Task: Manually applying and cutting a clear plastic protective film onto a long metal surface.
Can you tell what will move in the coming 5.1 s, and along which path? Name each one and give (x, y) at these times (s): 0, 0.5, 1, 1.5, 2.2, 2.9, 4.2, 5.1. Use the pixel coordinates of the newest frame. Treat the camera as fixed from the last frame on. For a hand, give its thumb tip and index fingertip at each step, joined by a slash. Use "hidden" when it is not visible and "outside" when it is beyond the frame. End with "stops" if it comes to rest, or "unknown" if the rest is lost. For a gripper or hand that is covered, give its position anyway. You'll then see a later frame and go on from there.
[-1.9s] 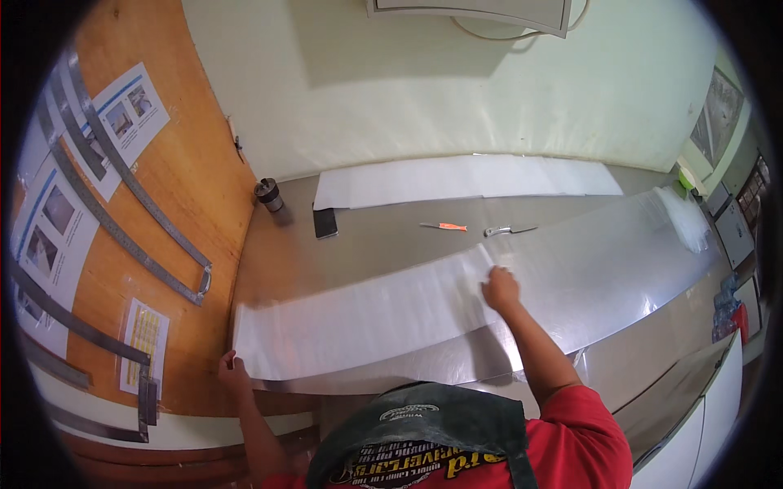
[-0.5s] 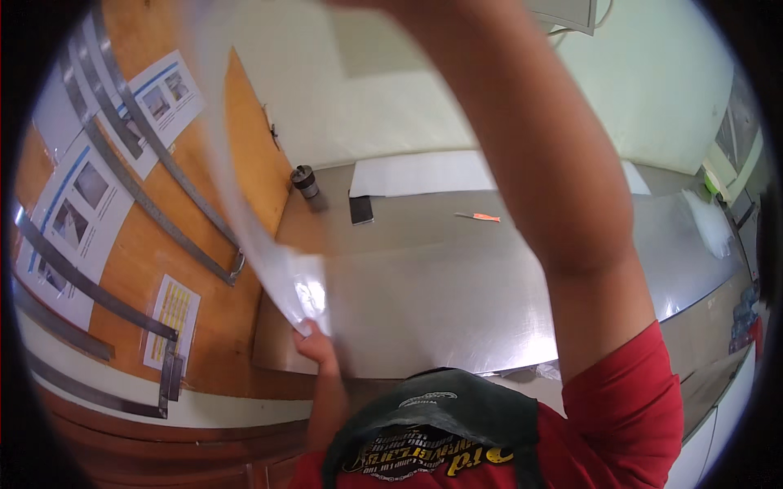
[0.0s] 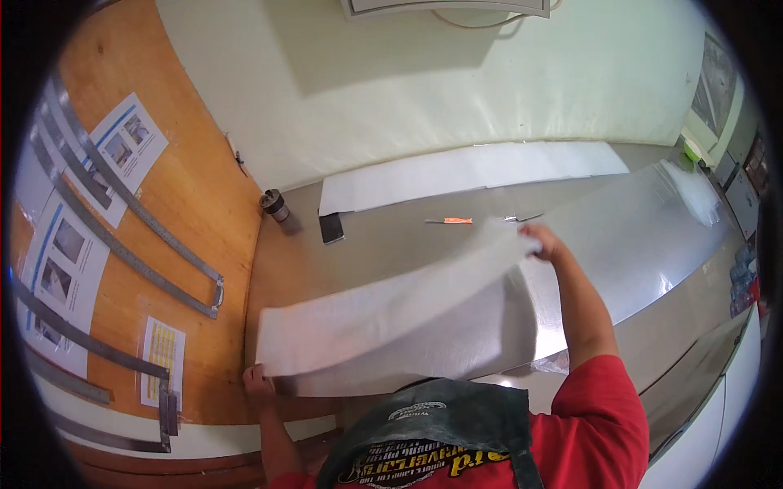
long translucent plastic film strip: (391, 308) (396, 307) (374, 318) (400, 308) (248, 341) (394, 312) (409, 301) (226, 257)
left hand: (262, 376)/(259, 367) (260, 377)/(257, 373) (258, 378)/(255, 373) (362, 348)/(355, 342) (330, 329)/(329, 329) (271, 373)/(269, 368) (352, 343)/(344, 338) (300, 336)/(297, 336)
right hand: (518, 246)/(518, 233) (512, 277)/(523, 279) (509, 277)/(519, 272) (353, 324)/(375, 333) (125, 314)/(140, 308) (520, 241)/(515, 219) (352, 320)/(372, 332) outside

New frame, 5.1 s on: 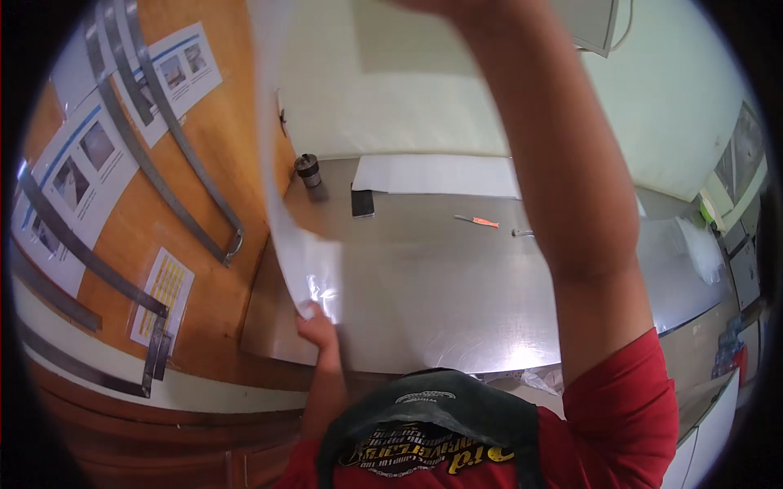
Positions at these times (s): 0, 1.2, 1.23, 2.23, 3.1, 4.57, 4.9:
long translucent plastic film strip: (276, 196) (401, 298) (401, 296) (378, 300) (408, 286) (429, 287) (393, 310)
left hand: (310, 302)/(307, 302) (259, 339)/(260, 335) (258, 339)/(259, 335) (347, 307)/(340, 305) (265, 339)/(264, 330) (380, 320)/(375, 311) (348, 314)/(341, 312)
right hand: outside (529, 283)/(539, 278) (529, 282)/(539, 275) (290, 273)/(302, 274) (539, 250)/(533, 225) (374, 296)/(387, 308) (314, 279)/(326, 279)

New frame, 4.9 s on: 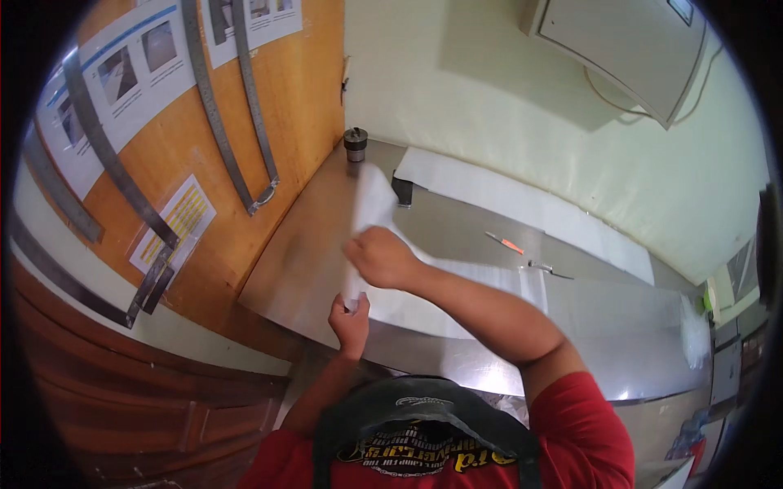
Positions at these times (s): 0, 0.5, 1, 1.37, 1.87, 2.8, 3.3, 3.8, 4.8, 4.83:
long translucent plastic film strip: (414, 306) (373, 128) (416, 291) (428, 294) (411, 289) (458, 289) (342, 200) (441, 268) (407, 304) (410, 303)
left hand: (363, 297)/(355, 293) (307, 288)/(300, 282) (264, 300)/(264, 293) (264, 290)/(263, 285) (266, 290)/(264, 284) (375, 302)/(363, 289) (353, 281)/(350, 280) (265, 294)/(263, 286) stops
right hand: (351, 254)/(360, 258) outside (539, 304)/(536, 312) (534, 314)/(540, 322) (535, 314)/(544, 322) (380, 263)/(391, 274) outside (575, 256)/(586, 235) (537, 323)/(547, 325) (536, 319)/(546, 319)

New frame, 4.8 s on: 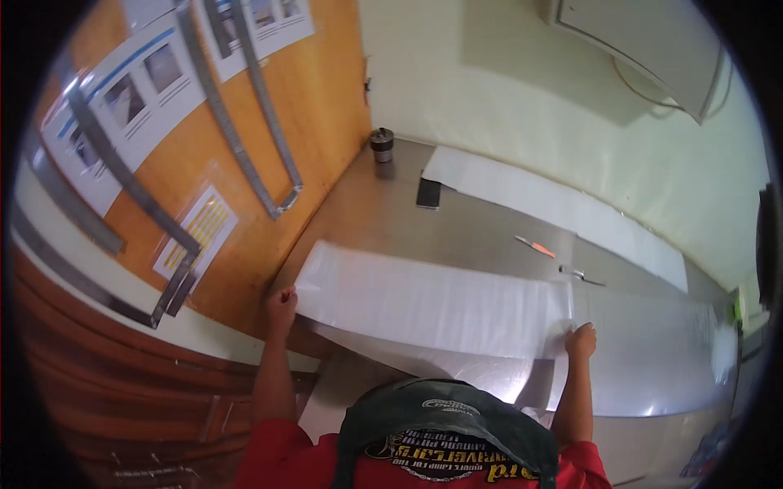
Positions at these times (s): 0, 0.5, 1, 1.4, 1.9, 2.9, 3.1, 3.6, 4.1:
long translucent plastic film strip: (434, 308) (476, 310) (400, 297) (438, 127) (442, 315) (431, 310) (473, 311) (431, 323) (342, 166)
left hand: (291, 299)/(291, 292) (417, 322)/(416, 315) (384, 299)/(382, 300) (332, 292)/(326, 284) (289, 297)/(288, 292) (306, 289)/(302, 284) (378, 308)/(374, 305) (374, 306)/(367, 301) (348, 294)/(343, 291)
right hand: (564, 327)/(574, 329) (419, 303)/(428, 318) (295, 246)/(319, 251) unknown

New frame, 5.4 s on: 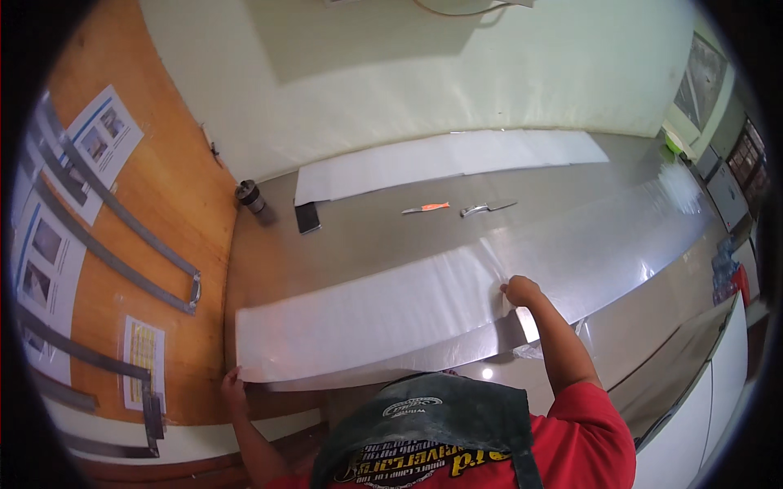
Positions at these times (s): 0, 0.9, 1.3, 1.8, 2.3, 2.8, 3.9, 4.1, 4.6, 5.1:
long translucent plastic film strip: (379, 315) (387, 314) (304, 331) (198, 182) (374, 313) (383, 311) (382, 314) (369, 345) (197, 313) (377, 290)
left hand: (240, 374)/(240, 370) (354, 344)/(342, 339) (319, 335)/(316, 336) (281, 345)/(270, 341) (254, 376)/(252, 371) (243, 372)/(241, 368) (349, 344)/(335, 339) (328, 341)/(313, 340) (307, 330)/(304, 330) (248, 364)/(243, 360)
right hand: (504, 288)/(512, 292) (342, 320)/(360, 329) (214, 317)/(236, 312) outside (510, 256)/(511, 258) (509, 286)/(524, 284) (337, 326)/(353, 324) (299, 320)/(320, 321) (86, 241)/(111, 251) (511, 234)/(506, 221)

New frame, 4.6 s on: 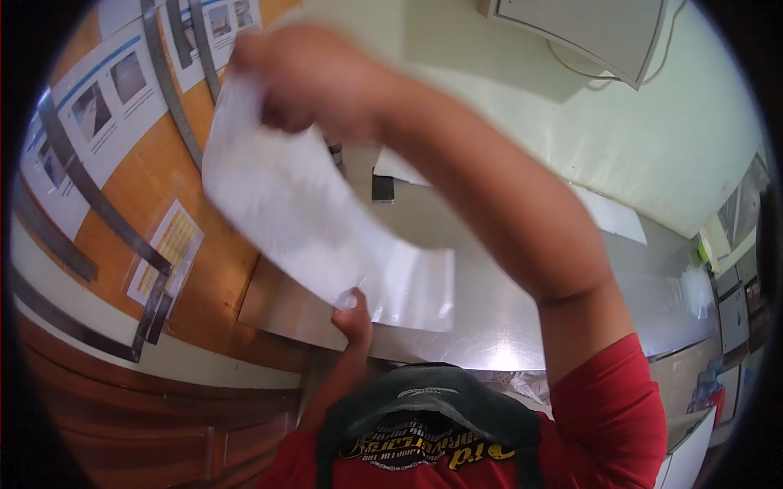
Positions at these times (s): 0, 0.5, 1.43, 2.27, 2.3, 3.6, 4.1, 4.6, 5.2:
long translucent plastic film strip: (300, 220) (442, 275) (430, 300) (397, 323) (399, 322) (488, 300) (486, 302) (482, 307) (475, 312)
silver metal knife: (540, 244) (540, 244) (540, 244) (540, 244) (540, 244) (544, 303) (534, 294) (540, 317) (559, 390)
left hand: (354, 290)/(349, 290) (271, 303)/(267, 297) (256, 309)/(258, 297) (253, 317)/(255, 301) (258, 310)/(259, 292) (527, 256)/(535, 253) (528, 283)/(542, 280) (523, 284)/(540, 281) (532, 288)/(544, 280)
right hand: (249, 74)/(261, 106) (558, 271)/(559, 259) (529, 318)/(536, 326) (541, 267)/(545, 263) (540, 259)/(542, 254) (548, 312)/(550, 303) (536, 309)/(537, 294) (544, 336)/(544, 319) (555, 409)/(559, 391)

